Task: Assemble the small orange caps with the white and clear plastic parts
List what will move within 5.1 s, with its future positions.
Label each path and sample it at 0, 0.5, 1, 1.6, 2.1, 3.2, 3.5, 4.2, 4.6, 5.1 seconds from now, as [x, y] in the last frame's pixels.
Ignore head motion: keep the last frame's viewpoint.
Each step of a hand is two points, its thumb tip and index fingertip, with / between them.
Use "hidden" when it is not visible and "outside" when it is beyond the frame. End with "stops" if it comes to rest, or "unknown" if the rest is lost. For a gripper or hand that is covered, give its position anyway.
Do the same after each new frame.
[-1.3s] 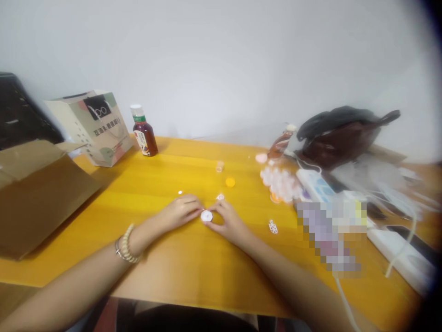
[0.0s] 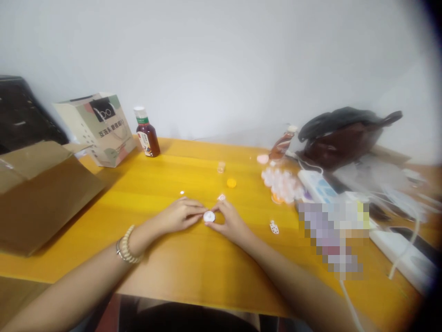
round orange cap: [232, 184] [232, 184] [232, 184] [232, 184] [232, 184] [232, 184] [232, 184] [232, 184] [230, 182] [195, 203]
left hand: [200, 215]/[209, 213] [183, 193]/[182, 193] [181, 196]/[180, 201] [205, 219]/[206, 219] [204, 219]/[207, 219] [202, 212]/[207, 209] [205, 212]/[207, 209] [217, 192]/[219, 187] [232, 184]/[235, 183] [188, 202]/[195, 194]

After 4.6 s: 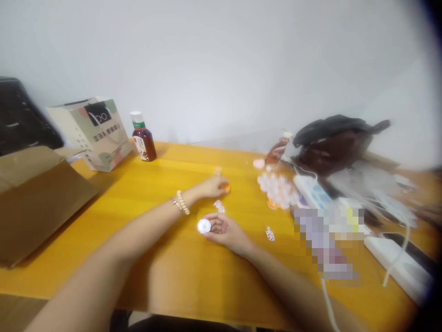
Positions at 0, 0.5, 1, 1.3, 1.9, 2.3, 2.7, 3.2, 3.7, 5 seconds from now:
round orange cap: [227, 188] [189, 210] [195, 214] [197, 213] [203, 220] stops
left hand: [228, 190]/[231, 189] [183, 209]/[191, 201] [193, 214]/[198, 207] [194, 215]/[199, 205] [203, 225]/[209, 214] [203, 225]/[208, 215] [203, 226]/[207, 217] [202, 225]/[207, 215] [202, 226]/[207, 216] [202, 225]/[204, 219]
right hand: [203, 237]/[203, 221] [204, 229]/[206, 215] [205, 226]/[207, 214] [205, 225]/[207, 213] [203, 230]/[203, 215] stops

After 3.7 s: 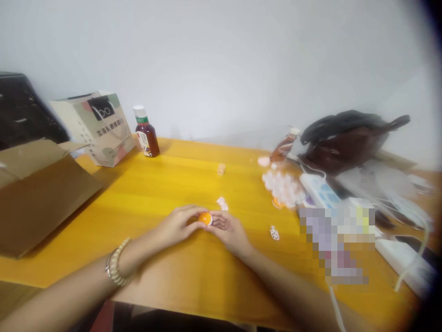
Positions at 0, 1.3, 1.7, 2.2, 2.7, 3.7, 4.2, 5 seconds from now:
white round plastic base: [209, 220] [207, 220] [208, 217] [211, 216] [210, 218] [208, 224] [207, 224] [203, 230]
round orange cap: [206, 219] [204, 218] [201, 211] [201, 211] [205, 216] [205, 223] [203, 223] [202, 226]
left hand: [205, 223]/[210, 213] [205, 222]/[208, 216] [198, 213]/[202, 205] [198, 214]/[203, 204] [200, 222]/[209, 211] [200, 225]/[211, 215] [201, 225]/[208, 217] [201, 234]/[214, 221]
right hand: [205, 229]/[206, 217] [205, 229]/[204, 216] [207, 225]/[209, 212] [209, 225]/[212, 210] [207, 227]/[209, 213] [205, 230]/[205, 217] [205, 231]/[203, 220] [209, 228]/[204, 221]

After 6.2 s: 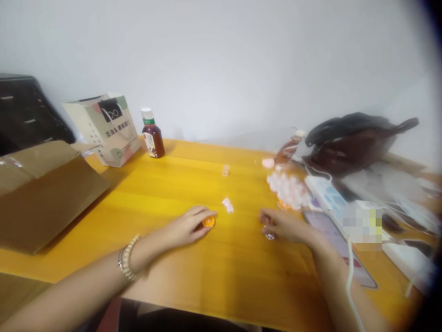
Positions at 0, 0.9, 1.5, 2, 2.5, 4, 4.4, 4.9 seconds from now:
white perforated plastic frame: [269, 232] [224, 204] [221, 204] [220, 204] [220, 203] [216, 211] stops
small white plastic insert: [226, 202] [212, 201] [204, 201] [203, 199] [208, 201] [214, 209] stops
left hand: [208, 227]/[218, 214] [219, 202]/[227, 204] [208, 201]/[210, 198] [205, 197]/[209, 195] [207, 202]/[210, 197] [213, 211]/[215, 206] stops
right hand: [265, 227]/[260, 223] [221, 209]/[222, 208] [218, 209]/[223, 209] [221, 207]/[222, 208] [221, 208]/[222, 209] [218, 213]/[217, 217] [217, 213]/[216, 218] [218, 214]/[218, 215]

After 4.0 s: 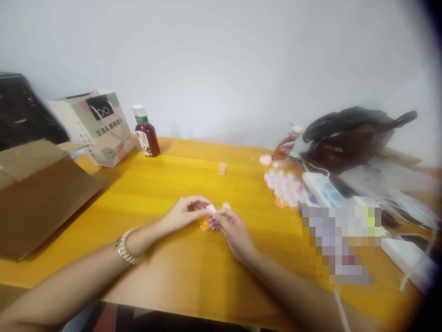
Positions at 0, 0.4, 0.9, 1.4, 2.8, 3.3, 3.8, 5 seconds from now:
white perforated plastic frame: [211, 211] [210, 212] [210, 210] [211, 209] [219, 202] [216, 203] [210, 212] [213, 207]
small white plastic insert: [226, 206] [226, 206] [226, 206] [226, 206] [201, 200] [201, 201] [207, 209] hidden
left hand: [209, 211]/[211, 206] [210, 210]/[211, 211] [210, 209]/[213, 208] [210, 206]/[214, 201] [203, 203]/[204, 199] [202, 205]/[204, 200] [209, 213]/[214, 207] [211, 214]/[215, 199]
right hand: [214, 213]/[213, 217] [213, 213]/[212, 218] [214, 214]/[214, 215] [215, 214]/[220, 211] [221, 207]/[221, 204] [220, 209]/[219, 206] [213, 216]/[213, 212] [218, 210]/[217, 211]

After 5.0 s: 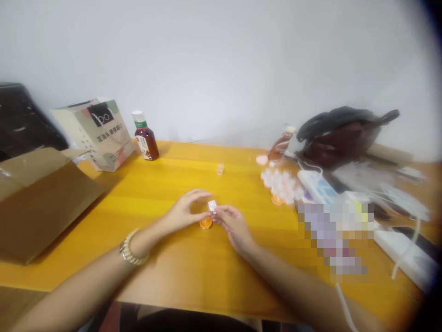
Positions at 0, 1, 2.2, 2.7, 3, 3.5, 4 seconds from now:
round orange cap: [206, 222] [205, 222] [210, 218] [212, 215] [211, 214] [215, 210] [211, 215]
clear plastic cover: [220, 170] [220, 170] [220, 170] [220, 170] [220, 170] [212, 180] [205, 202]
left hand: [210, 213]/[213, 198] [206, 209]/[207, 206] [209, 215]/[211, 216] [209, 206]/[211, 197] [216, 176]/[213, 158] [215, 180]/[215, 173] [202, 201]/[199, 192]
right hand: [216, 209]/[216, 210] [204, 231]/[206, 217] [207, 223]/[206, 212] [208, 219]/[208, 211] [209, 219]/[210, 208] [212, 215]/[213, 204] [209, 219]/[209, 212]

